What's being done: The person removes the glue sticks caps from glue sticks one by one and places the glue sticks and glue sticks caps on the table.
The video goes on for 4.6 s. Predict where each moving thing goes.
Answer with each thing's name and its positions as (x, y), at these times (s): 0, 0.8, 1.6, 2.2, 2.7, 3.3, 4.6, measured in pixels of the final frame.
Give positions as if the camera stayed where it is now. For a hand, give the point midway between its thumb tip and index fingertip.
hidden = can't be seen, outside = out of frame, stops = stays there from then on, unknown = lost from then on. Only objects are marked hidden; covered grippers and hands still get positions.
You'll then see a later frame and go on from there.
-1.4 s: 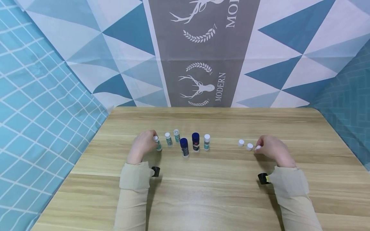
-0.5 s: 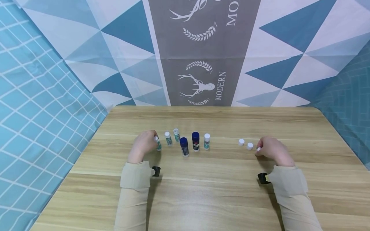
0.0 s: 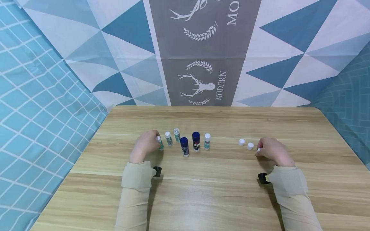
large dark blue glue stick: (186, 150) (186, 150) (186, 150) (185, 149) (186, 152) (187, 150) (201, 141)
dark blue glue stick cap: (184, 142) (184, 142) (184, 142) (184, 142) (184, 143) (192, 146) (213, 141)
left hand: (155, 143) (160, 135) (181, 140) (183, 148) (183, 151) (186, 153) (200, 142)
right hand: (256, 154) (252, 144) (214, 136) (189, 142) (183, 143) (189, 147) (204, 142)

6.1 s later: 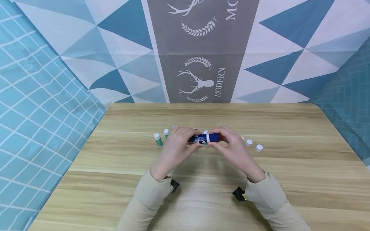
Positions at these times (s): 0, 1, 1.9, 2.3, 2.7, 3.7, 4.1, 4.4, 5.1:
large dark blue glue stick: (199, 139) (186, 129) (180, 127) (179, 134) (180, 137) (178, 138) (177, 138) stops
dark blue glue stick cap: (214, 137) (226, 131) (237, 127) (239, 131) (235, 141) (236, 143) stops
left hand: (199, 140) (186, 129) (178, 127) (176, 134) (177, 137) (173, 135) (172, 135) (172, 134) (184, 132)
right hand: (205, 140) (217, 133) (230, 128) (232, 132) (229, 143) (230, 144) (230, 145) (229, 146) (225, 140)

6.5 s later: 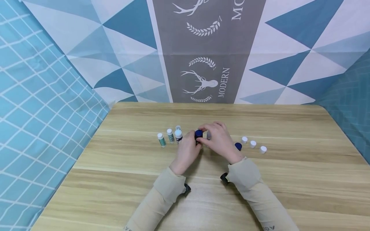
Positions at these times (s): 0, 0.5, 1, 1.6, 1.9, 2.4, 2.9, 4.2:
large dark blue glue stick: (198, 141) (199, 139) (202, 136) (208, 136) (209, 136) (208, 137) (207, 138) (183, 136)
dark blue glue stick cap: (199, 134) (205, 133) (212, 135) (217, 136) (218, 135) (219, 136) (220, 136) (242, 135)
left hand: (195, 140) (199, 139) (201, 137) (205, 137) (207, 137) (207, 138) (206, 139) (181, 136)
right hand: (195, 135) (200, 134) (209, 135) (209, 136) (210, 137) (210, 138) (212, 137) (234, 137)

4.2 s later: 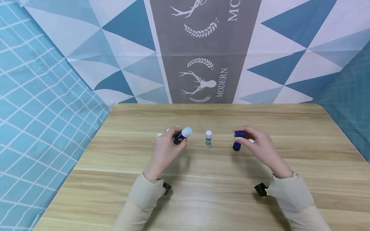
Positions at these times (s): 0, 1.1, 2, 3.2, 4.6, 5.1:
large dark blue glue stick: (182, 135) (172, 143) (170, 145) hidden (168, 142) (168, 142)
dark blue glue stick cap: (240, 134) (248, 143) (247, 152) stops
left hand: (180, 136) (167, 146) (164, 146) (172, 133) (207, 142) (207, 140)
right hand: (232, 136) (242, 146) (242, 154) (242, 147) (205, 138) (209, 138)

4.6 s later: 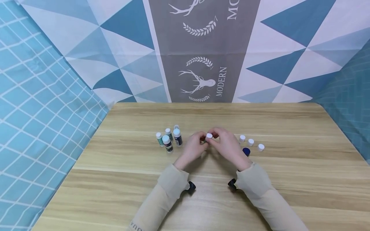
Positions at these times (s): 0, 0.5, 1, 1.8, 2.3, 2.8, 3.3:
small green glue stick: (207, 141) (204, 138) (207, 139) (197, 136) (188, 140) hidden hidden
white glue stick cap: (209, 136) (212, 137) (215, 139) (226, 136) (231, 148) (233, 153) (235, 153)
left hand: (206, 141) (206, 140) (207, 140) (196, 138) (185, 143) (178, 146) (175, 147)
right hand: (204, 137) (208, 138) (208, 141) (219, 139) (228, 152) (229, 155) (230, 155)

